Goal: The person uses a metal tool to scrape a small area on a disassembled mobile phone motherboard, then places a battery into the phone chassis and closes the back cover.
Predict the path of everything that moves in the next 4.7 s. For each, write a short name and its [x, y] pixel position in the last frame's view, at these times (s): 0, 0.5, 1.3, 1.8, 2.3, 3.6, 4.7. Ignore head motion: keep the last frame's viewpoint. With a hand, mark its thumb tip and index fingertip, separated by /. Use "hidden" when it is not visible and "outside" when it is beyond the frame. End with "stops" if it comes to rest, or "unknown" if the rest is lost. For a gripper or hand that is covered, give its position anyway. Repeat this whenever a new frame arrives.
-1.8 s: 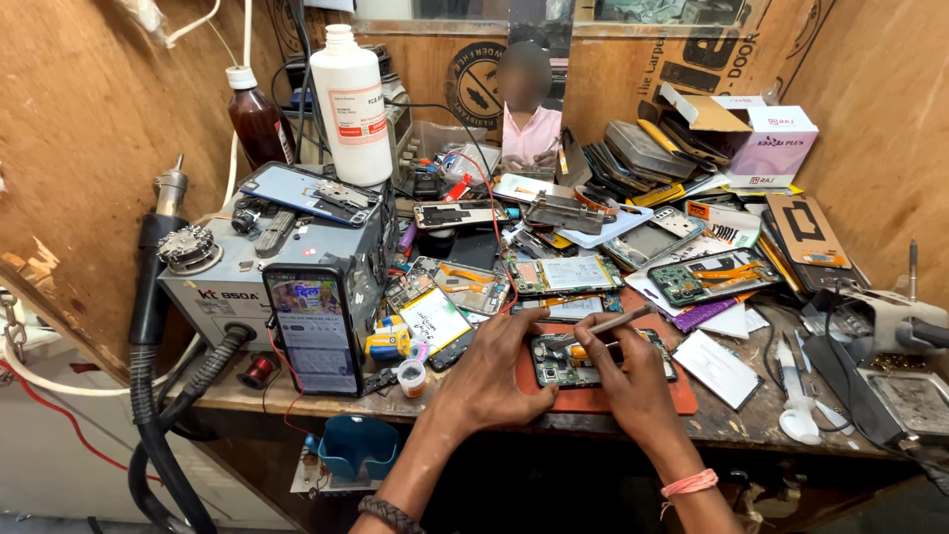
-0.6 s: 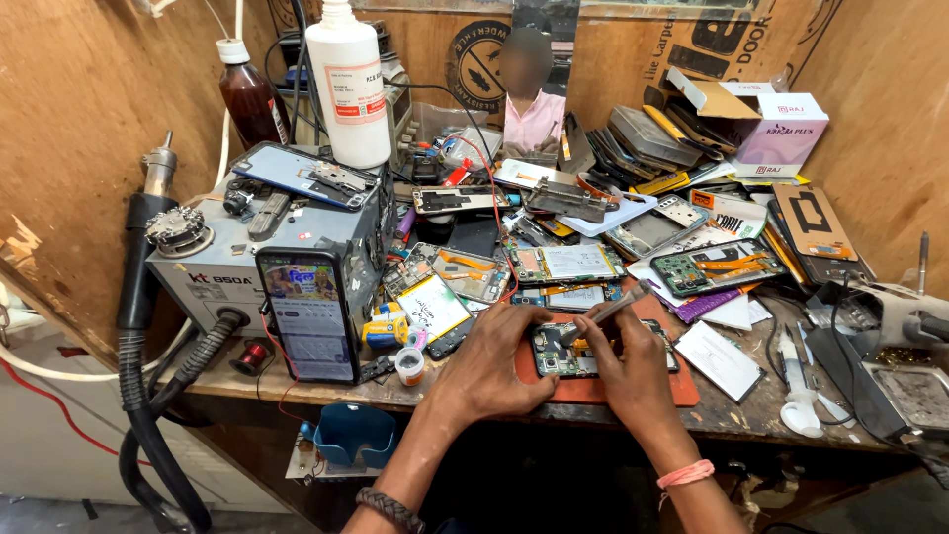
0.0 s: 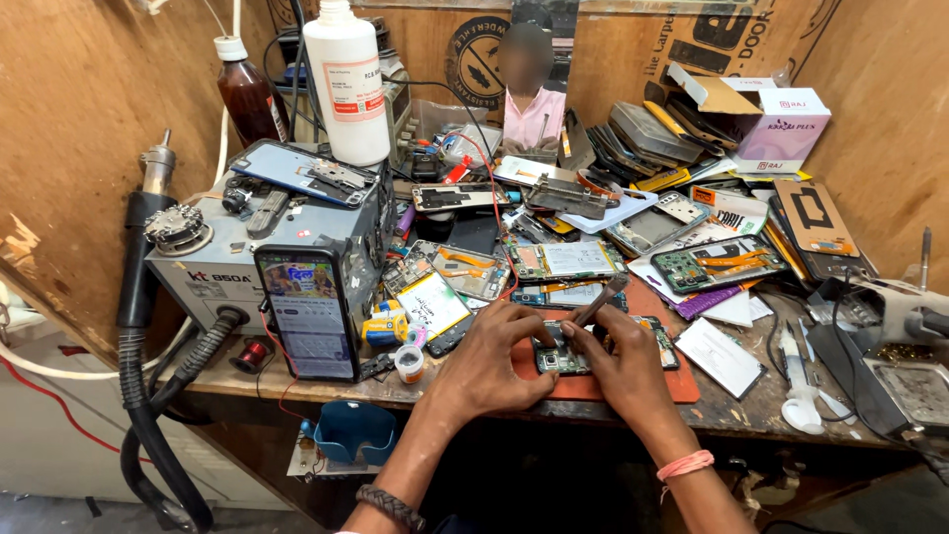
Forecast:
metal scraping tool: [598, 304] [598, 300] [605, 305] [601, 310] [602, 301] [627, 310] [649, 312]
left hand: [548, 377]/[542, 346] [547, 375]/[542, 344] [550, 376]/[544, 348] [550, 375]/[544, 345] [553, 376]/[547, 344] [566, 350]/[549, 285] [538, 346]/[555, 325]
right hand: [570, 330]/[573, 322] [568, 331]/[569, 325] [567, 333]/[572, 327] [570, 333]/[574, 323] [566, 335]/[574, 327] [585, 325]/[587, 321] [596, 319]/[599, 313]

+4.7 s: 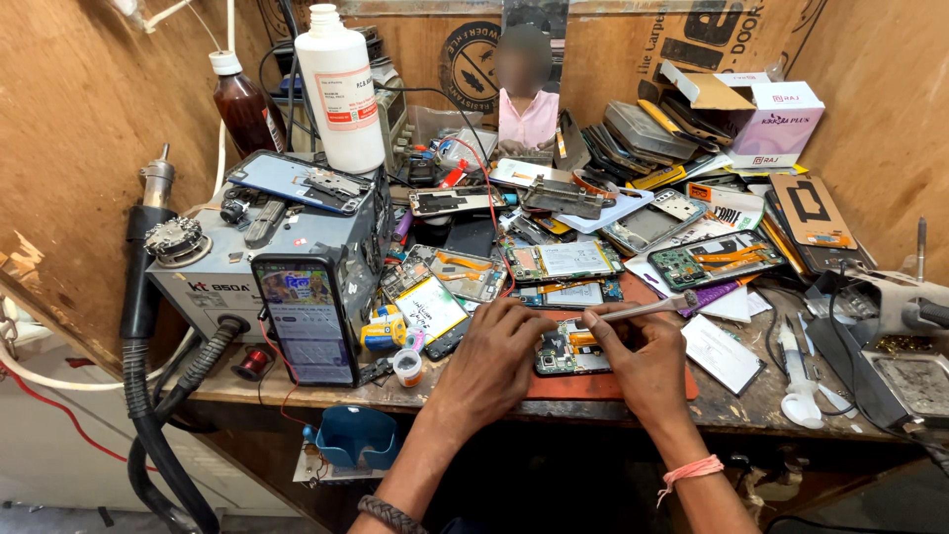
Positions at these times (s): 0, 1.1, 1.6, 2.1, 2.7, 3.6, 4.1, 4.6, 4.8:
metal scraping tool: [641, 310] [624, 310] [618, 313] stops
left hand: [530, 347]/[546, 325] [553, 332]/[543, 326] [536, 318]/[533, 294] [552, 328]/[540, 323] [539, 329]/[540, 323] [559, 353]/[552, 346] [544, 313]/[537, 311] [550, 325]/[540, 318] [539, 309]/[530, 308]
right hand: [588, 319]/[591, 312] [581, 321]/[583, 318] [577, 322]/[582, 322] [574, 326]/[575, 320] [564, 335]/[573, 327] [576, 327]/[577, 320] [576, 325]/[579, 321] [574, 326]/[577, 321] [567, 331]/[572, 330]

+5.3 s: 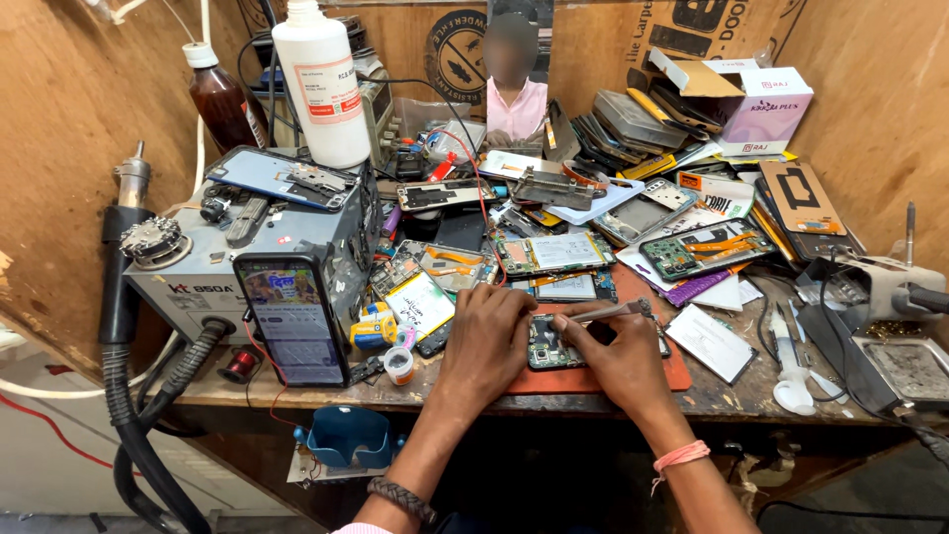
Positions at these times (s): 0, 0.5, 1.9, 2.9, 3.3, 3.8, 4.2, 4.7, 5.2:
metal scraping tool: [603, 313] [606, 312] [603, 309] [632, 313] [595, 300] [585, 309] [594, 309] stops
left hand: [526, 316]/[529, 308] [525, 317]/[528, 311] [524, 317]/[528, 311] [498, 305]/[512, 277] [543, 367]/[542, 288] [546, 368]/[540, 290] [546, 370]/[542, 295] [547, 370]/[543, 295] [537, 331]/[537, 295]
right hand: [562, 323]/[564, 319] [562, 322]/[567, 317] [558, 325]/[563, 322] [580, 305]/[586, 296] [578, 309]/[572, 322] [553, 343]/[555, 328] [560, 337]/[566, 331] [565, 329]/[567, 326] [554, 337]/[561, 333]

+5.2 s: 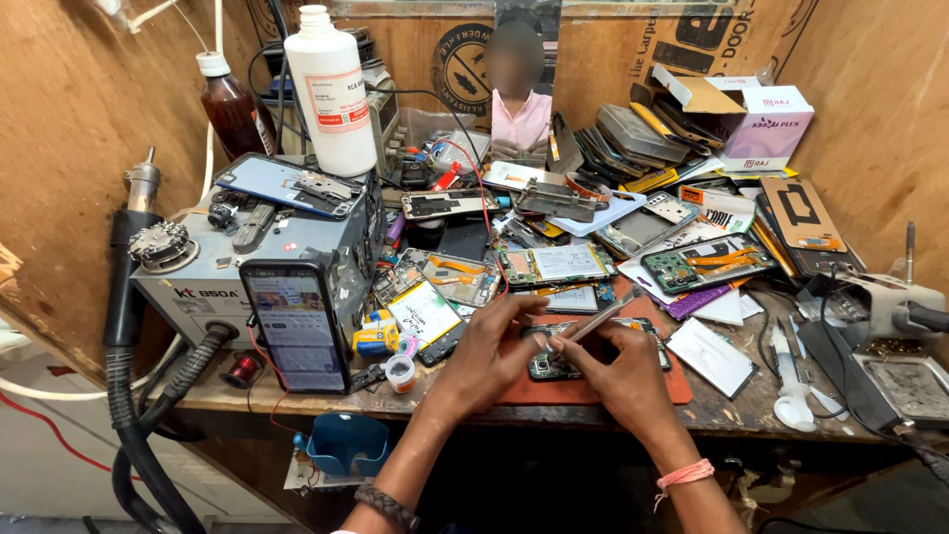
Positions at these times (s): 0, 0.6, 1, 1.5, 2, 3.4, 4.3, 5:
metal scraping tool: [599, 319] [588, 330] [592, 326] [598, 321] [597, 324] [625, 318] [622, 316] [588, 327]
right hand: [558, 347]/[565, 343] [546, 356]/[548, 349] [548, 356]/[549, 348] [556, 344]/[561, 348] [556, 349]/[558, 353] [583, 326]/[581, 319] [577, 319]/[576, 309] [556, 334]/[553, 317]

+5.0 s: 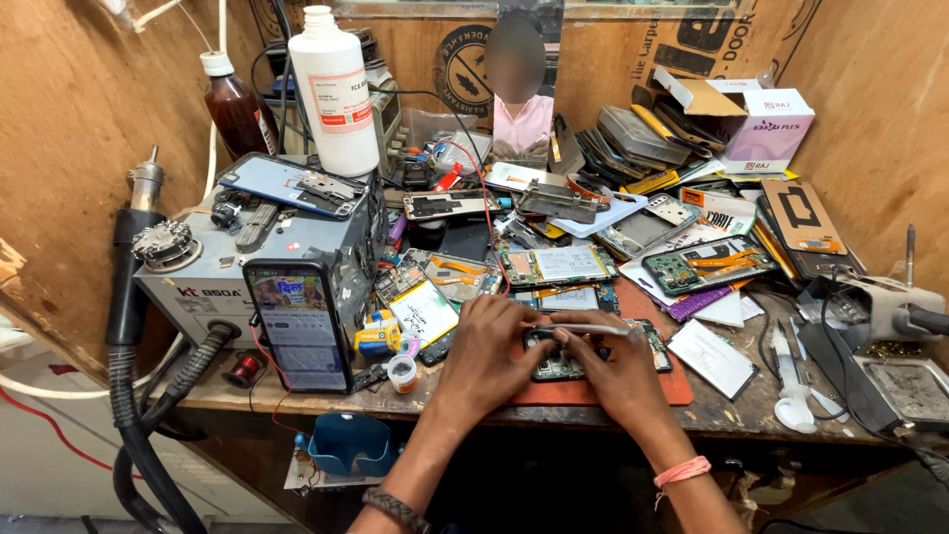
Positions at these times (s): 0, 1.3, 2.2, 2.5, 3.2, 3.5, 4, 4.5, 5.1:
metal scraping tool: [587, 328] [614, 320] [707, 326] [685, 313] [669, 311] [675, 311] [674, 315] [676, 319] [672, 326]
open phone chassis with orange flex cable: [595, 352] [585, 351] stops
left hand: [547, 345]/[538, 321] [560, 354]/[537, 306] [564, 381]/[551, 310] [565, 384]/[561, 307] [560, 381]/[565, 342] [560, 381]/[563, 342] [559, 382]/[562, 343] [559, 384]/[564, 344] [547, 386]/[558, 321]
right hand: [556, 334]/[553, 317] [590, 315]/[592, 313] [688, 312]/[668, 315] [657, 303]/[633, 328] [642, 312]/[640, 324] [645, 312]/[640, 323] [640, 311]/[637, 318] [644, 315]/[638, 321] [629, 323]/[623, 323]

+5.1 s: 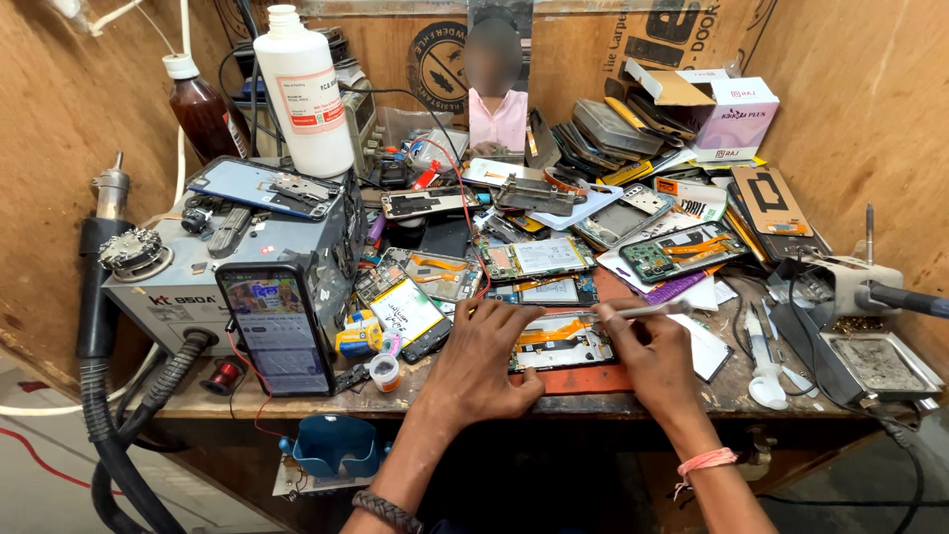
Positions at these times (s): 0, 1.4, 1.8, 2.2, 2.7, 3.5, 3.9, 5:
metal scraping tool: [647, 311] [644, 331] [652, 305] [642, 314] [650, 331] stops
white flat phone battery: [706, 350] [706, 350] [706, 350] [706, 350] [672, 353] [675, 350] [729, 343] [558, 361]
left hand: [527, 376]/[535, 312] [532, 368]/[529, 300] [532, 372]/[528, 304] [528, 373]/[527, 306] [526, 370]/[523, 304] [516, 356]/[513, 333] [534, 374]/[529, 323] [522, 381]/[538, 324]
right hand: [605, 310]/[600, 310] [608, 327]/[627, 276] [622, 283]/[627, 275] [641, 302]/[665, 295] [666, 348]/[705, 324] [659, 348]/[711, 328] [723, 324]/[753, 318] [570, 321]/[582, 312]

